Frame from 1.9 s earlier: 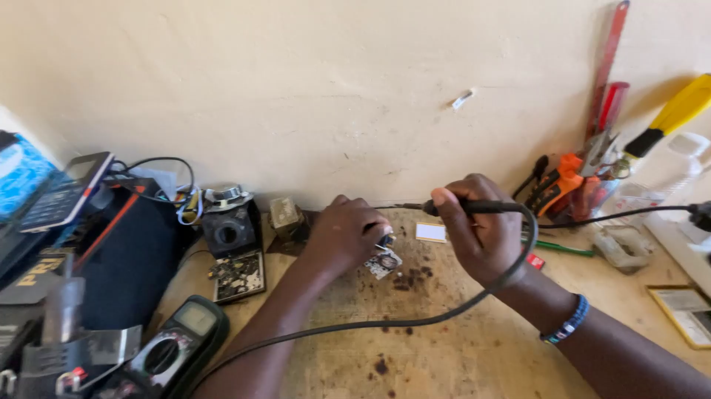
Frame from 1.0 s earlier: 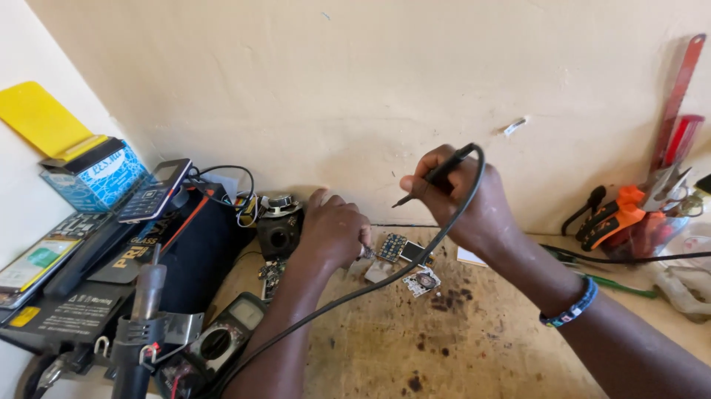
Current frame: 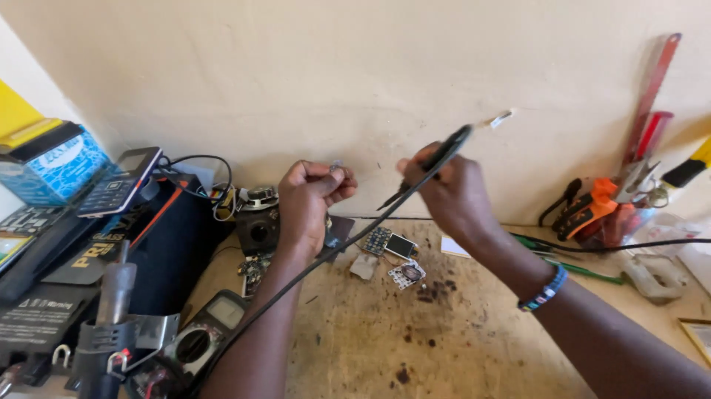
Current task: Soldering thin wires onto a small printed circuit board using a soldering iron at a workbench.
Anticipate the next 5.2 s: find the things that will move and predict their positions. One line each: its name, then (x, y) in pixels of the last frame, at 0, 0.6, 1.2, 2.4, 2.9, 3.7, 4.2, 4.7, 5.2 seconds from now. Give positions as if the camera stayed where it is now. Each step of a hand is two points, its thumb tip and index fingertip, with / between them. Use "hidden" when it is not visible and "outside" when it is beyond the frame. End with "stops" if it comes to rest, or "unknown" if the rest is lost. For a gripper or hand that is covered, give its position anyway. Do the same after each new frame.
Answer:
black soldering iron: (422, 173) (488, 217) stops
phone circuit board with small screen: (391, 244) (391, 244) (391, 244) (397, 245) (402, 246) (403, 247) (404, 249) (411, 251) (413, 251)
thin silver solder wire: (337, 166) (400, 256) (405, 258) hidden hidden hidden hidden (404, 261) (406, 258)
left hand: (340, 173)/(329, 171) (414, 233)/(416, 219) (411, 236)/(415, 237) (383, 223)/(401, 213) (389, 245)/(404, 232) (407, 256)/(404, 240) (398, 234)/(410, 222) (411, 246)/(416, 245) (414, 248)/(420, 242)
right hand: (398, 167)/(403, 169) (475, 196)/(477, 214) (473, 200)/(473, 220) (475, 198)/(474, 218) (474, 201)/(475, 221) (473, 200)/(474, 219) (470, 202)/(471, 221) stops

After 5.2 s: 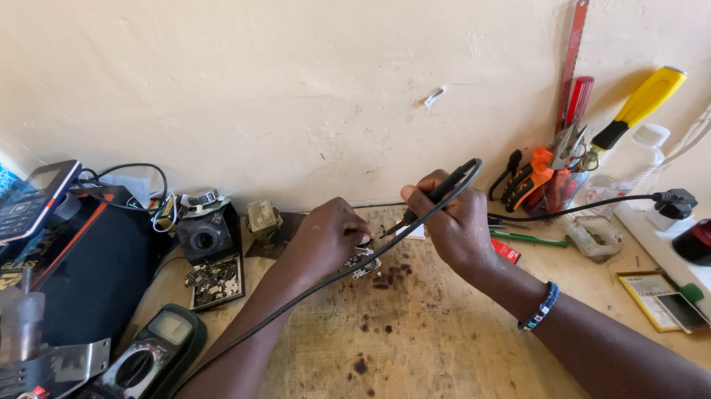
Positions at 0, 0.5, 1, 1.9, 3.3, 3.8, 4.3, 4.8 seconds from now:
black soldering iron: (429, 199) (426, 203) (424, 204) (419, 208) (416, 212) stops
thin silver solder wire: (358, 246) (353, 230) (351, 229) (353, 233) stops
right hand: (405, 187)/(409, 204) (402, 187)/(407, 205) (401, 187)/(408, 205) (399, 190)/(402, 210) (393, 200)/(401, 216) stops

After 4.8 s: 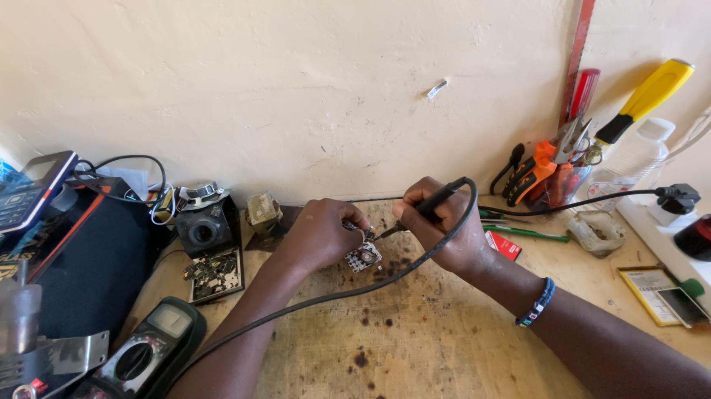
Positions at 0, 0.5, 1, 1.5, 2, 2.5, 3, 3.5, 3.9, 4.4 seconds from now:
black soldering iron: (421, 209) (435, 187) (445, 186) (434, 195) (430, 199) stops
right hand: (397, 198)/(402, 210) (417, 182)/(418, 183) (437, 169)/(432, 183) (422, 181)/(417, 189) stops

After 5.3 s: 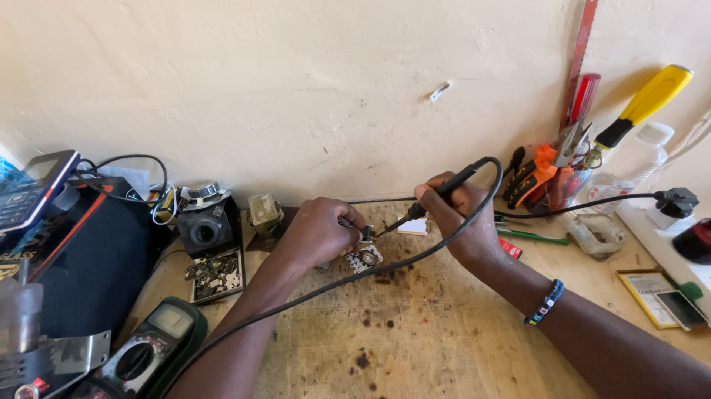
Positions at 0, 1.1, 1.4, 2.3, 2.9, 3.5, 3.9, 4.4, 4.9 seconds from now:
black soldering iron: (430, 201) (431, 202) (428, 209) (443, 189) (432, 200) (430, 204) stops
phone circuit board with small screen: (363, 232) (363, 232) (363, 232) (354, 232) (351, 227) (346, 222) stops
left hand: (357, 237)/(365, 231) (354, 237)/(362, 232) (329, 264)/(333, 257) (361, 242)/(361, 224) (361, 233)/(362, 218) (360, 214)/(362, 210) stops
right hand: (418, 187)/(416, 196) (419, 188)/(417, 202) (409, 199)/(413, 208) (437, 172)/(434, 185) (425, 187)/(423, 195) (423, 190)/(421, 199) (417, 196)/(418, 203) stops

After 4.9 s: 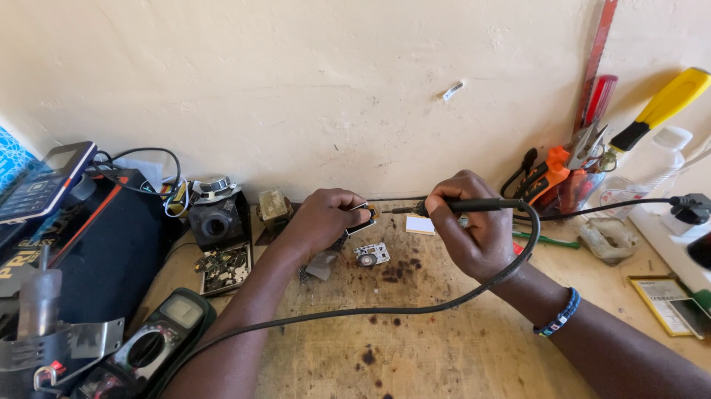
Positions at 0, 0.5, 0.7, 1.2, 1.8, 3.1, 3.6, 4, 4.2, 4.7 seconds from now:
black soldering iron: (439, 207) (437, 207) (437, 206) (438, 198) (418, 204) (207, 223) (204, 234) (203, 241) stops
phone circuit board with small screen: (357, 219) (358, 222) (358, 222) (354, 219) (340, 231) hidden hidden (341, 243) (347, 240) (356, 207)
small white phone frame with speaker: (371, 254) (371, 254) (371, 254) (371, 254) (371, 254) hidden hidden (363, 254) (366, 255) (389, 252)
left hand: (368, 212)/(370, 208) (371, 217)/(373, 212) (369, 217)/(373, 211) (367, 217)/(368, 207) (340, 223)/(350, 216) (369, 228)/(366, 225) (365, 220)/(363, 221) (353, 254)/(340, 238) (357, 252)/(348, 233) (370, 200)/(361, 196)
right hand: (431, 195)/(432, 202) (427, 197)/(428, 201) (428, 194)/(428, 200) (429, 189)/(429, 189) (407, 217)/(397, 215) (191, 231)/(193, 225) (223, 250)/(192, 225) (370, 211)/(357, 203) (378, 218)/(360, 211) (385, 212)/(374, 199)

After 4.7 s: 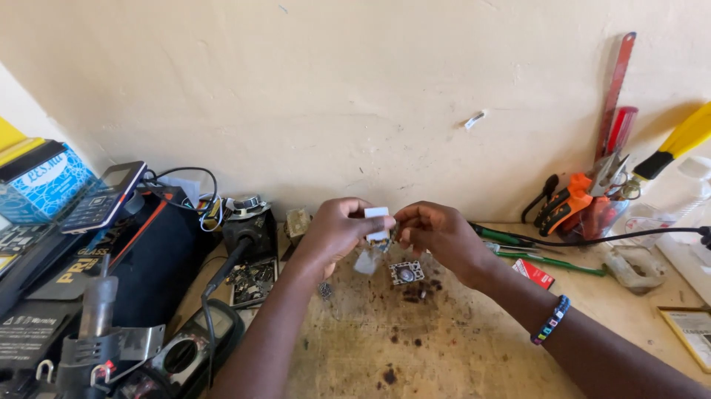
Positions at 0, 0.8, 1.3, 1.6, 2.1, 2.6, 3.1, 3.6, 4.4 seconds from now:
phone circuit board with small screen: (377, 227) (384, 216) (391, 222) (389, 222) (387, 222) (391, 216) stops
left hand: (390, 222)/(381, 218) (393, 204)/(381, 189) (395, 204)/(387, 200) (398, 202)/(389, 198) (396, 203)/(387, 197) (394, 229)/(383, 188) (392, 224)/(385, 201) (390, 233)/(388, 202) (395, 235)/(400, 204)
right hand: (403, 234)/(392, 221) (405, 224)/(397, 209) (401, 224)/(398, 210) (401, 224)/(403, 212) (399, 225)/(398, 218) (402, 222)/(404, 212) (403, 226)/(402, 192) stops

